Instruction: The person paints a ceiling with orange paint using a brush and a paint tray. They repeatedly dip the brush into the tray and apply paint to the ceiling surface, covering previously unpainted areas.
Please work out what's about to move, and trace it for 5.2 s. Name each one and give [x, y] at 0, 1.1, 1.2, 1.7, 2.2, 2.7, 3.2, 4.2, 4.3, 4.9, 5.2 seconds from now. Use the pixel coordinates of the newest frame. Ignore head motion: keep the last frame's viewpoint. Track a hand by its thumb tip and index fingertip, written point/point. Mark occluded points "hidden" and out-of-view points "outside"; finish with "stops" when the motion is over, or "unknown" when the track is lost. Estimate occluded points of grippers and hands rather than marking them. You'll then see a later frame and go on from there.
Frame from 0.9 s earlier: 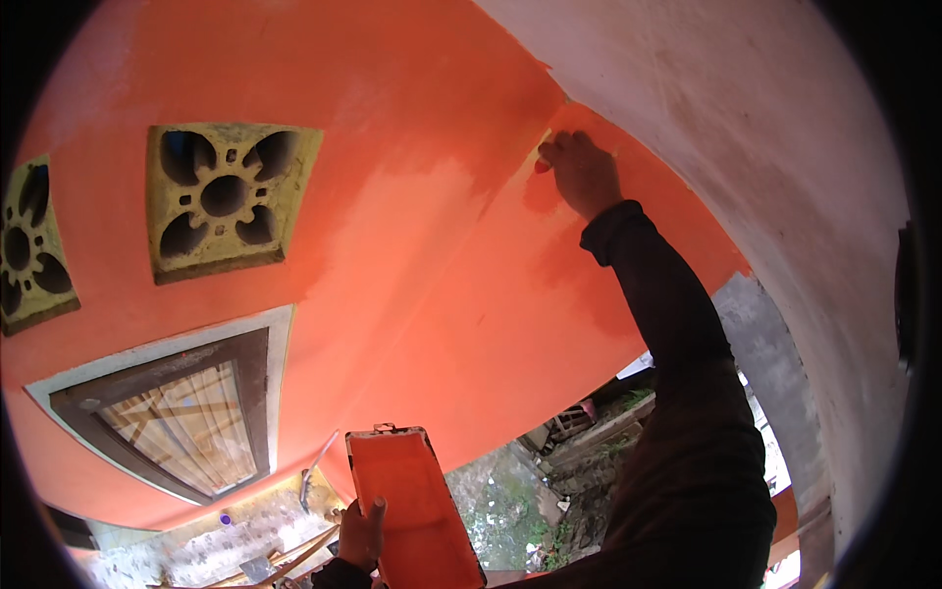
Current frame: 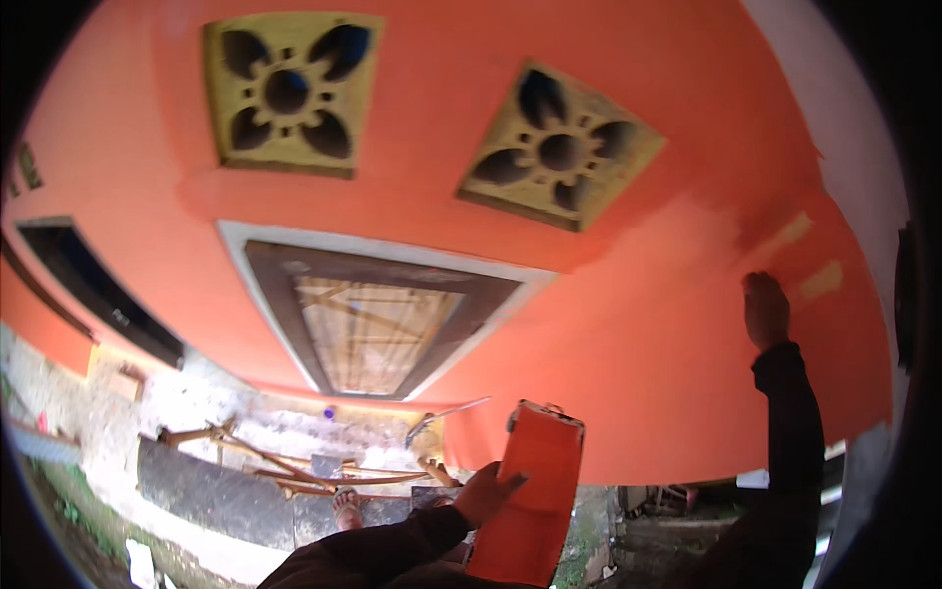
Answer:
orange paint tray: [528, 496] [528, 500] [514, 495] [490, 482] [472, 476] [496, 476] [525, 494] [521, 497] [520, 500] [510, 502] [508, 499]
red-tipped paint brush: [751, 280] [791, 280] [796, 280] [535, 528] [502, 554] [543, 553] [552, 526] [622, 489] [615, 488] [599, 483] [582, 495]
left hand: [522, 488]/[516, 473] [527, 484]/[515, 473] [515, 478]/[502, 470] [473, 447]/[482, 453] [472, 432]/[474, 435] [486, 433]/[493, 445] [525, 448]/[524, 458] [519, 460]/[511, 459] [517, 465]/[510, 460] [502, 466]/[496, 466] [498, 466]/[491, 460]
right hand: [748, 289]/[748, 287] [833, 283]/[838, 268] [800, 303]/[804, 289] [522, 539]/[537, 523] [480, 570]/[513, 554] [529, 560]/[552, 551] [553, 530]/[555, 530] [613, 489]/[618, 484] [604, 492]/[609, 487] [589, 490]/[592, 482] [576, 500]/[581, 492]

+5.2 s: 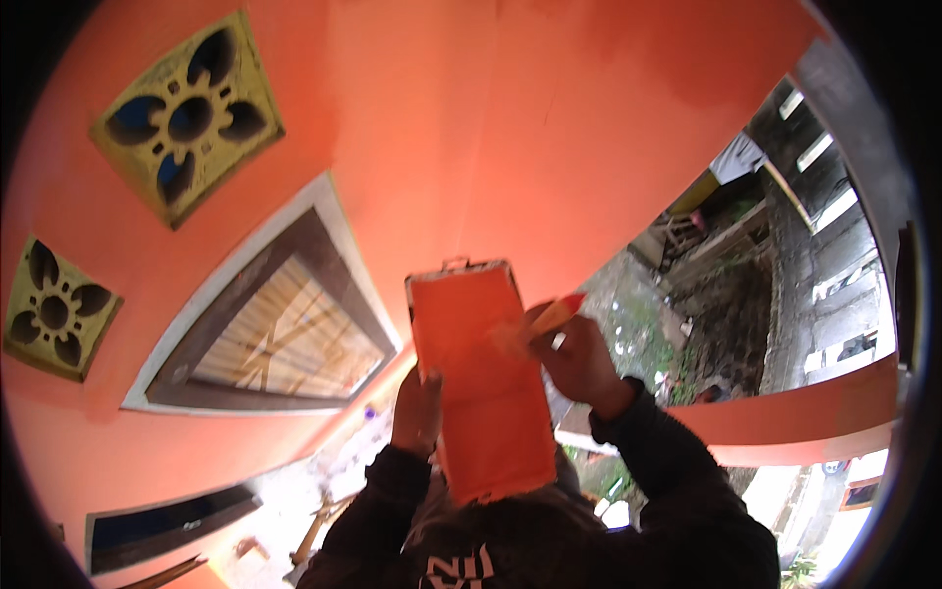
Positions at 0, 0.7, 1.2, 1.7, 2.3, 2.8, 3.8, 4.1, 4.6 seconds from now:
orange paint tray: [481, 380] [507, 331] [515, 366] [510, 380] [502, 380] [509, 375] [511, 370] [509, 360] [505, 362]
red-tipped paint brush: [530, 328] [593, 182] outside outside outside outside outside outside outside
left hand: [435, 365]/[442, 357] [465, 311]/[471, 311] [481, 349]/[485, 351] [478, 365]/[478, 365] [469, 367]/[469, 367] [478, 365]/[476, 365] [479, 357]/[479, 358] [471, 350]/[474, 349] [469, 352]/[472, 351]
right hand: [527, 339]/[527, 325] [620, 173]/[617, 169] outside outside outside outside outside outside outside

